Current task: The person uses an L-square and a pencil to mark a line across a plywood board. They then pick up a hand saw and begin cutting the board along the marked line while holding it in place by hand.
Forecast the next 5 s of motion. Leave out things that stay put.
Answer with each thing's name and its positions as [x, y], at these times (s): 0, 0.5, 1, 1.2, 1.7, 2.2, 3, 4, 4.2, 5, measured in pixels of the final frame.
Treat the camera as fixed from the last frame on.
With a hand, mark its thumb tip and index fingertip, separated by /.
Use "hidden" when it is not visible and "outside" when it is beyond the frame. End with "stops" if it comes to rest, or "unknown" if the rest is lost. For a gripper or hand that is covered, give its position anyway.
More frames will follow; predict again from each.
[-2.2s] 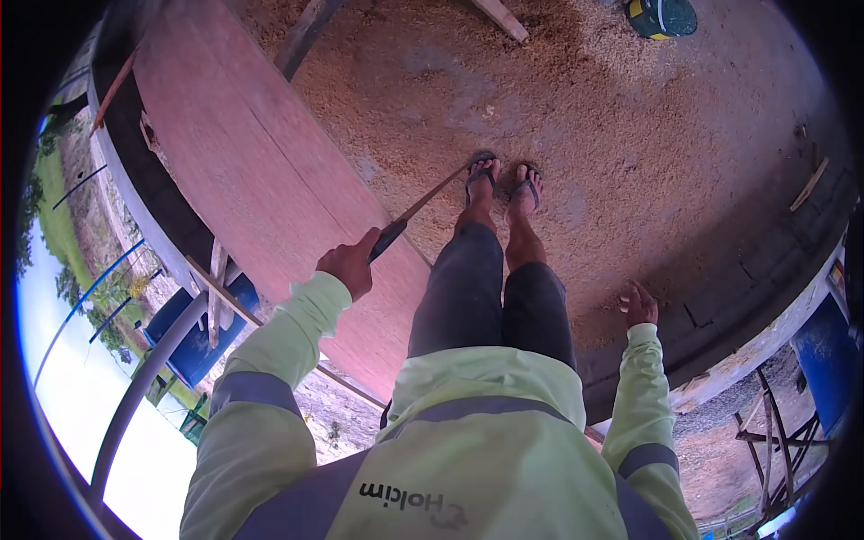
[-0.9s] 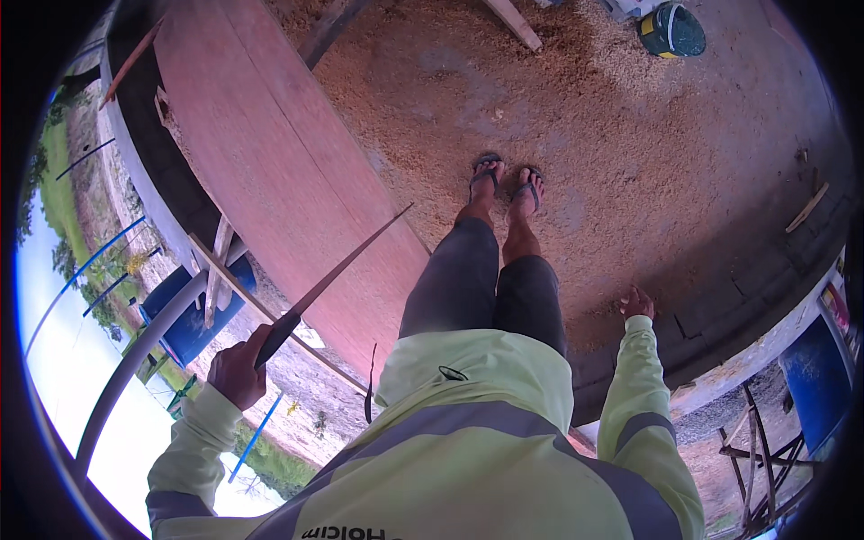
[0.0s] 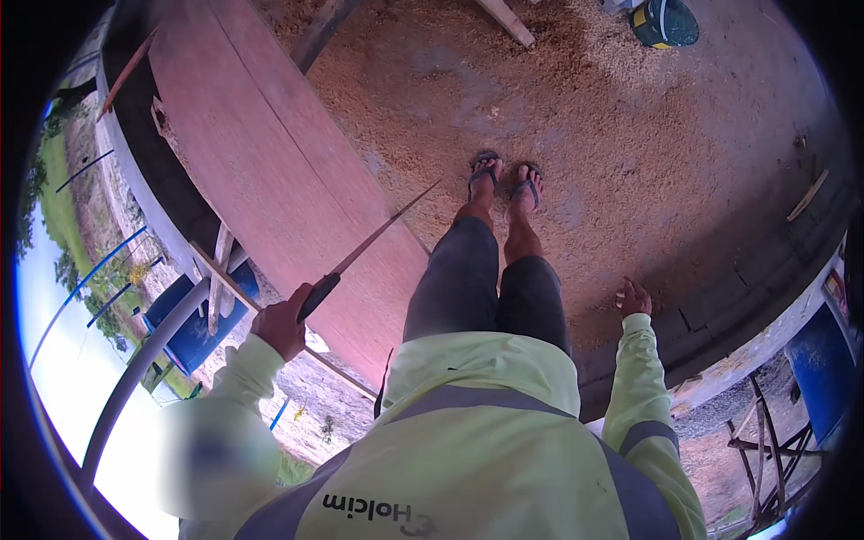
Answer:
hand saw with black handle: [356, 252] [367, 245] [375, 237] [329, 280] [325, 283] [329, 282] [385, 228] [387, 225] [317, 290] [389, 226]
left hand: [300, 321]/[308, 286] [309, 313]/[317, 275] [320, 307]/[326, 271] [275, 350]/[282, 313] [278, 352]/[285, 313] [280, 353]/[285, 313] [332, 291]/[339, 256] [335, 284]/[341, 251] [265, 365]/[272, 328] [338, 285]/[344, 253]
right hand: [628, 282]/[624, 276] [642, 286]/[638, 280] [638, 274]/[634, 267] [641, 277]/[637, 273] [643, 278]/[640, 274] [645, 283]/[642, 278] [629, 275]/[625, 269] [639, 276]/[635, 268] [642, 284]/[638, 278] [601, 275]/[597, 268]

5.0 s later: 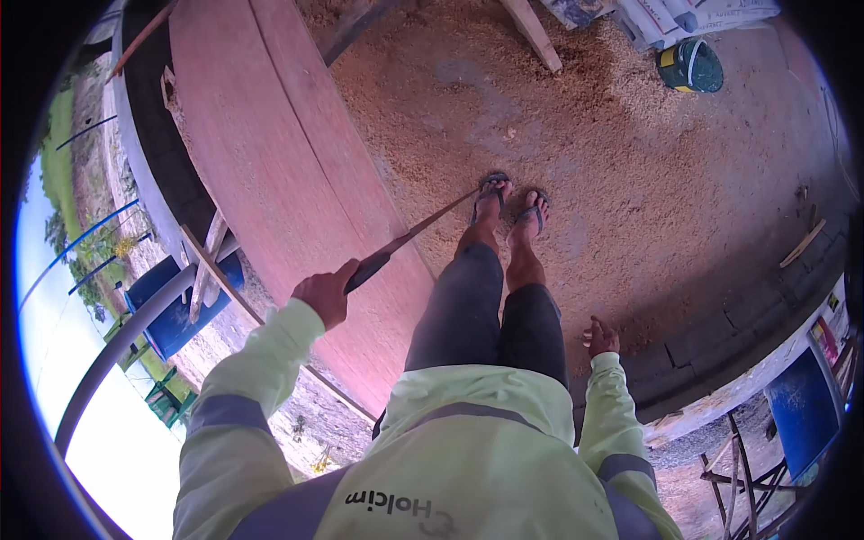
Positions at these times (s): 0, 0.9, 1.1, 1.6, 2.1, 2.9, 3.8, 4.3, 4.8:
hand saw with black handle: [401, 240] [418, 224] [342, 283] [340, 286] [332, 292] [409, 234] [417, 227] [417, 226] [388, 247]
left hand: [340, 294]/[350, 262] [359, 269]/[371, 238] [277, 351]/[287, 311] [278, 356]/[289, 316] [269, 362]/[279, 322] [346, 283]/[357, 249] [377, 279]/[375, 250] [379, 264]/[376, 248] [341, 297]/[339, 272]
right hand: [599, 310]/[596, 303] [616, 303]/[611, 297] [616, 325]/[611, 318] [626, 325]/[623, 319] [629, 319]/[624, 313] [620, 300]/[615, 294] [631, 311]/[629, 304] [610, 306]/[604, 299] [630, 310]/[624, 305]

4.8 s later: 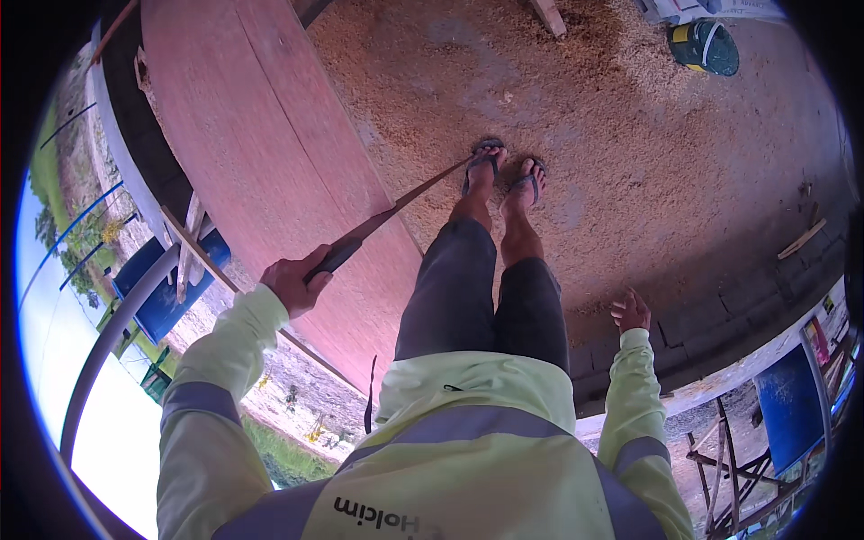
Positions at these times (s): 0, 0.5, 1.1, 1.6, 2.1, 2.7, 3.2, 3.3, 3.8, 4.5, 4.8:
hand saw with black handle: [378, 221] [388, 216] [406, 203] [401, 206] [380, 220] [386, 219] [389, 219] [336, 257] [397, 212] [371, 239] [378, 252]
left hand: [327, 276]/[325, 248] [339, 265]/[339, 242] [371, 238]/[371, 220] [349, 253]/[354, 227] [317, 289]/[317, 260] [347, 270]/[342, 248] [349, 261]/[348, 235] [291, 319]/[292, 288] [363, 246]/[363, 223] [324, 245]/[333, 232] [355, 279]/[345, 255]
right hand: [629, 297]/[623, 290] [630, 290]/[625, 284] [630, 301]/[627, 293] [625, 296]/[620, 290] [630, 291]/[628, 284] [641, 295]/[639, 289] [641, 300]/[640, 294] [648, 314]/[645, 309] [658, 278]/[655, 272] [415, 263]/[383, 221] [392, 258]/[372, 240]

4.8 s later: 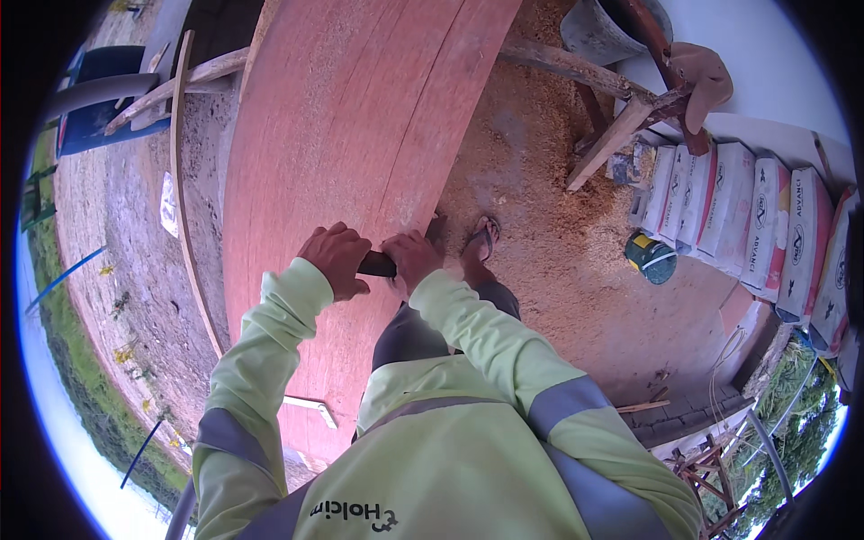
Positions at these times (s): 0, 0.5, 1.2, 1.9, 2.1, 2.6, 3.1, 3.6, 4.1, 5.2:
hand saw with black handle: [390, 262] [398, 247] [338, 262] [371, 245] [373, 249] [376, 246] [387, 246] [387, 246] [361, 252] [325, 249]
left hand: [365, 274]/[366, 248] [358, 279]/[367, 267] [230, 307]/[240, 294] [285, 273]/[290, 264] [291, 275]/[296, 265] [298, 269]/[302, 261] [326, 258]/[336, 245] [355, 282]/[361, 249] [309, 295]/[311, 259] [259, 299]/[261, 257]
right hand: [388, 271]/[383, 247] [389, 277]/[388, 262] [270, 313]/[272, 292] [315, 284]/[315, 263] [328, 289]/[324, 264] [329, 283]/[328, 262] [355, 268]/[352, 243] [371, 271]/[396, 260] [366, 256]/[386, 255] [377, 259]/[401, 257]

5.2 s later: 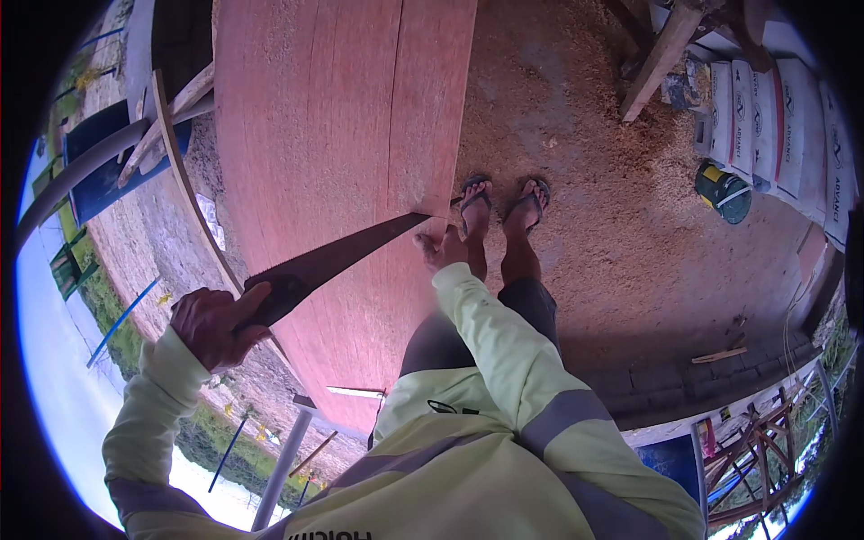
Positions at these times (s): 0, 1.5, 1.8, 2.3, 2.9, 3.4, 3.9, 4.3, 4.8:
hand saw with black handle: [331, 259] [318, 278] [417, 231] [414, 223] [415, 213] [419, 209] [413, 199] [420, 232] [402, 216]
left hand: [268, 337]/[261, 290] [257, 370]/[246, 322] [377, 278]/[372, 241] [366, 265]/[367, 229] [360, 245]/[365, 215] [349, 241]/[355, 214] [343, 223]/[350, 194] [344, 241]/[362, 210] [337, 224]/[337, 211]
right hand: [414, 240]/[442, 230] [408, 234]/[438, 230] [404, 243]/[429, 230] [409, 235]/[436, 224] [580, 250]/[593, 247] [517, 259]/[533, 250] [404, 235]/[435, 219] [414, 219]/[447, 210] [342, 218]/[350, 196]

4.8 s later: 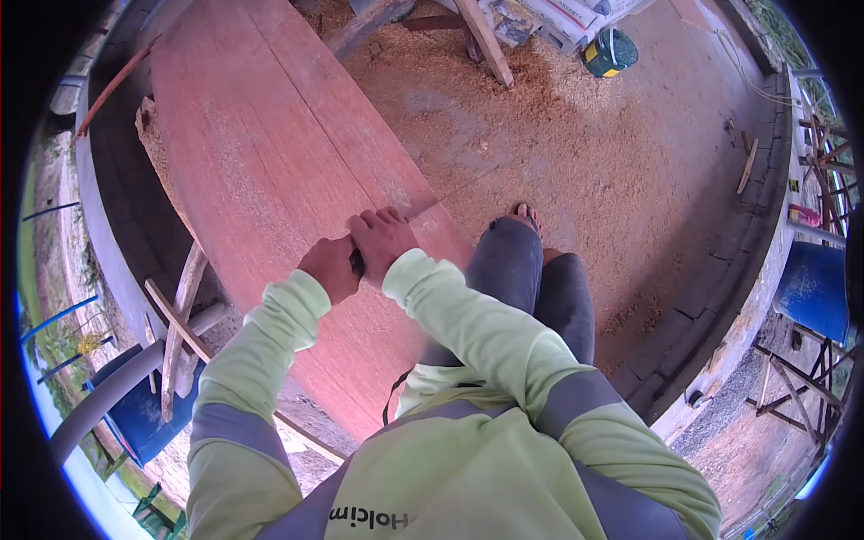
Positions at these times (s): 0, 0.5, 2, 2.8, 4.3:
hand saw with black handle: [404, 221] [360, 253] [367, 246] [331, 269] [413, 216]
left hand: [358, 264]/[352, 255] [308, 309]/[316, 284] [314, 297]/[323, 267] [270, 336]/[284, 301] [352, 277]/[363, 239]
right hand: [360, 258]/[353, 229] [321, 297]/[318, 272] [321, 289]/[323, 261] [274, 316]/[268, 284] [363, 258]/[374, 234]

